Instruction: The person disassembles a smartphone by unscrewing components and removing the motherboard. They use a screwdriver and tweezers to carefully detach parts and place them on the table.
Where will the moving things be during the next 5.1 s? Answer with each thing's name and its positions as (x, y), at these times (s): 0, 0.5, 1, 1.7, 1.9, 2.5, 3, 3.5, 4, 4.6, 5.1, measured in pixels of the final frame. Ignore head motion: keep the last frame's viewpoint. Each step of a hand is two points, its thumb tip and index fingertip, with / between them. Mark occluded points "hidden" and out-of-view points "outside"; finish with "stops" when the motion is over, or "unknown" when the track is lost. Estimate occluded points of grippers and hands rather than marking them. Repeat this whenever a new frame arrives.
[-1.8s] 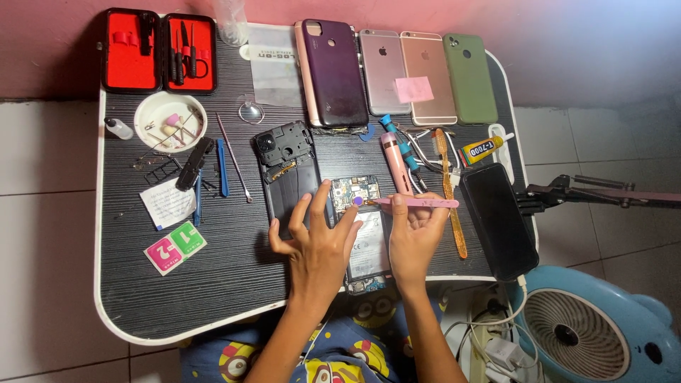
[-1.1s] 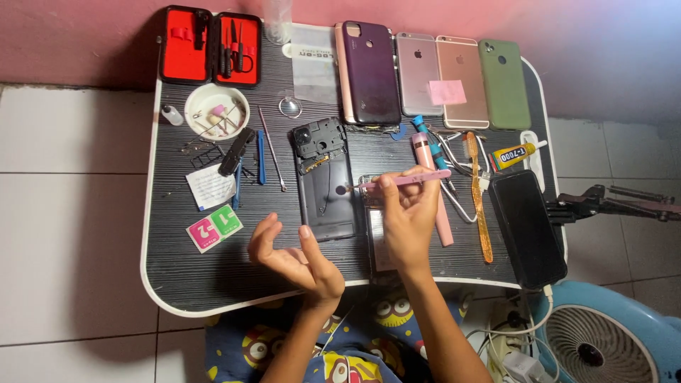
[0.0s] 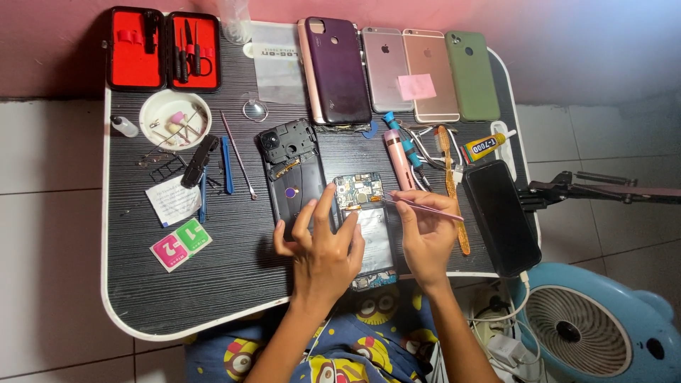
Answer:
pink tweezers: (426, 209) (426, 205) (418, 219) (402, 226) (394, 240) (393, 237) (394, 237) (394, 238) (412, 224) (426, 225) (422, 226)
left hand: (349, 227)/(351, 221) (356, 224)/(349, 221) (358, 224)/(350, 219) (356, 223)/(348, 219) (356, 223)/(350, 219) (355, 225)/(349, 221) (352, 224)/(349, 219) (352, 224)/(349, 219) (353, 222)/(349, 214) (372, 219)/(366, 206) (369, 224)/(366, 211)
right hand: (398, 201)/(415, 201) (396, 198)/(411, 197) (393, 213)/(406, 213) (380, 216)/(379, 219) (384, 232)/(382, 237) (381, 231)/(381, 233) (381, 233)/(380, 234) (380, 234)/(381, 234) (390, 212)/(399, 216) (401, 213)/(414, 217) (396, 216)/(408, 218)

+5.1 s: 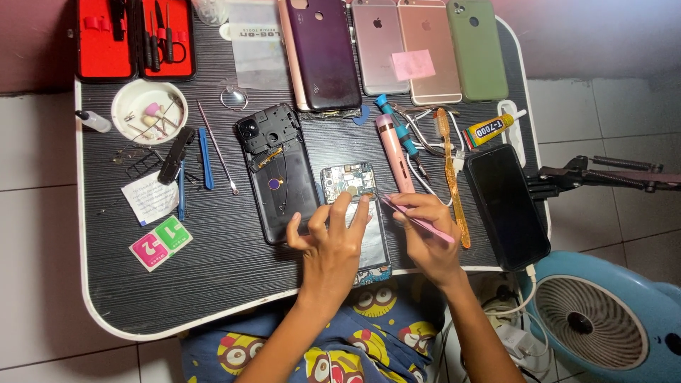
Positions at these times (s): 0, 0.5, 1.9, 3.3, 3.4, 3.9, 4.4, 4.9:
pink tweezers: (419, 221) (417, 231) (429, 172) (391, 201) stops
blue phone motherboard: (349, 179) (349, 179) (369, 189) (312, 290) (314, 293) (320, 311) (250, 266) (265, 274)
small square camera module: hidden hidden hidden hidden hidden hidden (304, 198) (288, 193)
left hand: (366, 217)/(362, 203) (365, 219)/(361, 205) (338, 252)/(314, 220) (312, 292)/(293, 248) (316, 294)/(299, 248) (322, 311)/(312, 254) (252, 270)/(230, 239) (273, 275)/(257, 244)
right hand: (393, 209)/(405, 212) (393, 219)/(396, 225) (401, 181)/(399, 177) (331, 278)/(329, 280) (333, 280)/(329, 284) (336, 293)/(331, 300) (311, 201)/(310, 193) (283, 251)/(286, 259)

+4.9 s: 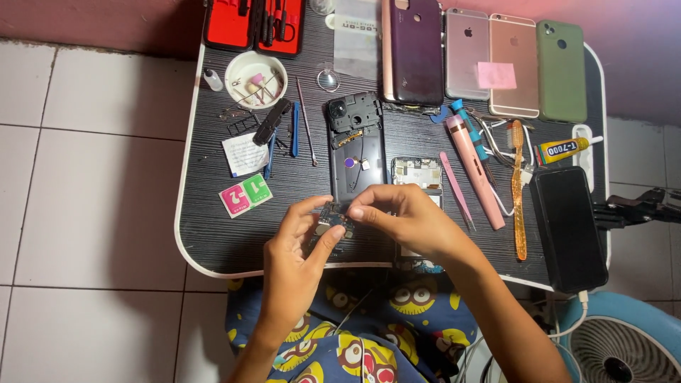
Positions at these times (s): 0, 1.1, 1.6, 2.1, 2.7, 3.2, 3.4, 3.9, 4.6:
blue phone motherboard: (334, 226) (337, 208) (348, 217) (346, 209) (355, 213) (374, 224) (377, 225) (380, 230) (407, 213)
left hand: (341, 229)/(331, 199) (333, 218)/(317, 181) (342, 225)/(331, 185) (338, 226)/(318, 180) (339, 224)/(330, 180) (353, 240)/(348, 204) (356, 242)/(352, 207) (359, 237)/(366, 191) (359, 239)/(363, 198)
right hand: (351, 211)/(350, 220) (365, 191)/(357, 188) (363, 218)/(350, 221) (360, 174)/(359, 164) (381, 237)/(373, 219) (402, 247)/(394, 231) (405, 247)/(399, 232) (405, 236)/(412, 234) (439, 220)/(445, 216)

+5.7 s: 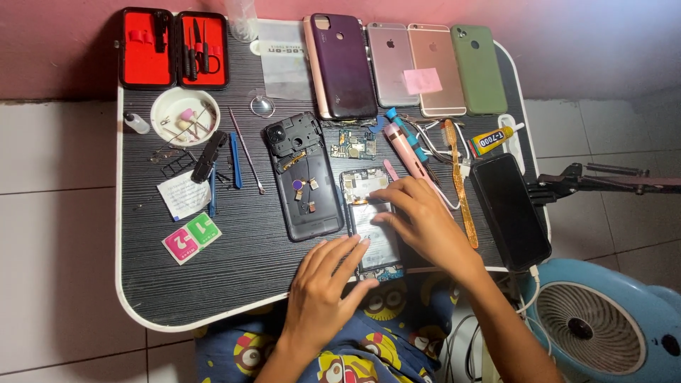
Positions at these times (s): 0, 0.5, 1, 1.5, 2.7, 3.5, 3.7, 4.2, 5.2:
left hand: (376, 279)/(367, 244) (383, 284)/(355, 235) (381, 285)/(358, 241) (383, 284)/(358, 239) (373, 282)/(353, 240) (371, 280)/(355, 240) (367, 270)/(354, 241) (370, 261)/(357, 239) (372, 274)/(369, 258)
right hand: (375, 218)/(370, 196) (368, 200)/(367, 206) (375, 244)/(384, 197) (370, 263)/(386, 201) (385, 270)/(381, 204) (400, 264)/(400, 260) (390, 275)/(400, 255) (388, 273)/(397, 259) (398, 277)/(401, 266)

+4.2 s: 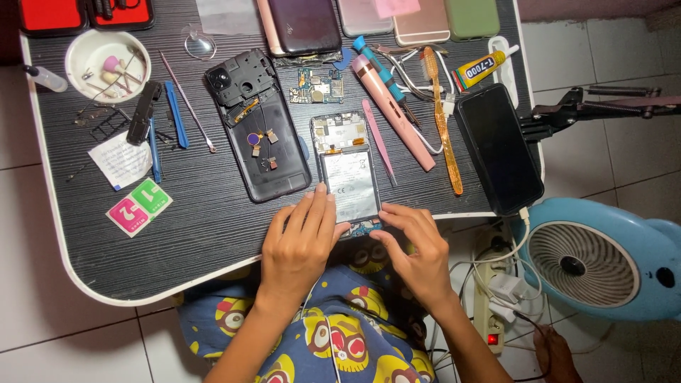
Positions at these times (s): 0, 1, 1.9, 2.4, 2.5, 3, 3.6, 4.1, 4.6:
small blue charging board: (362, 228) (362, 228) (363, 226) (367, 228) (372, 228) (400, 225) (367, 244) (295, 230) (218, 215)
left hand: (349, 219)/(332, 197) (351, 233)/(346, 216) (351, 235)/(348, 216) (352, 235)/(349, 216) (352, 236)/(349, 217) (356, 238)/(348, 215) (371, 252)/(369, 237) (222, 231)/(228, 234) (228, 224)/(235, 225)
right hand: (369, 230)/(378, 215) (380, 234)/(382, 223) (379, 227)/(376, 225) (378, 228)/(379, 224) (380, 221)/(382, 217) (414, 223)/(404, 222) (383, 248)/(373, 245) (354, 221)/(368, 186) (367, 218)/(373, 196)

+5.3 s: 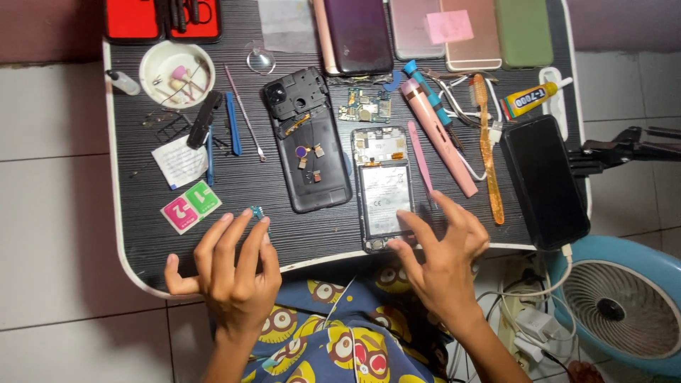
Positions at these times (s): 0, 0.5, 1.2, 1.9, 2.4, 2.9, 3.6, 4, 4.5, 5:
silver phone battery: (387, 200) (387, 200) (387, 200) (387, 200) (387, 200) (387, 200) (387, 204) (388, 203) (393, 205) (392, 229)
left hand: (255, 226)/(268, 225) (260, 218)/(257, 217) (402, 250)/(380, 228) (403, 250)/(372, 238) (405, 251)/(373, 241) (404, 251)/(371, 247) (403, 251)/(372, 240) (406, 250)/(374, 240) (402, 248)/(370, 239) (393, 242)/(369, 239)
right hand: (390, 241)/(399, 219) (403, 237)/(407, 221) (377, 222)/(390, 165) (398, 245)/(396, 163) (403, 241)/(389, 162) (404, 236)/(386, 163) (395, 232)/(391, 166) (397, 233)/(396, 167) (403, 233)/(401, 172) (429, 224)/(422, 212)

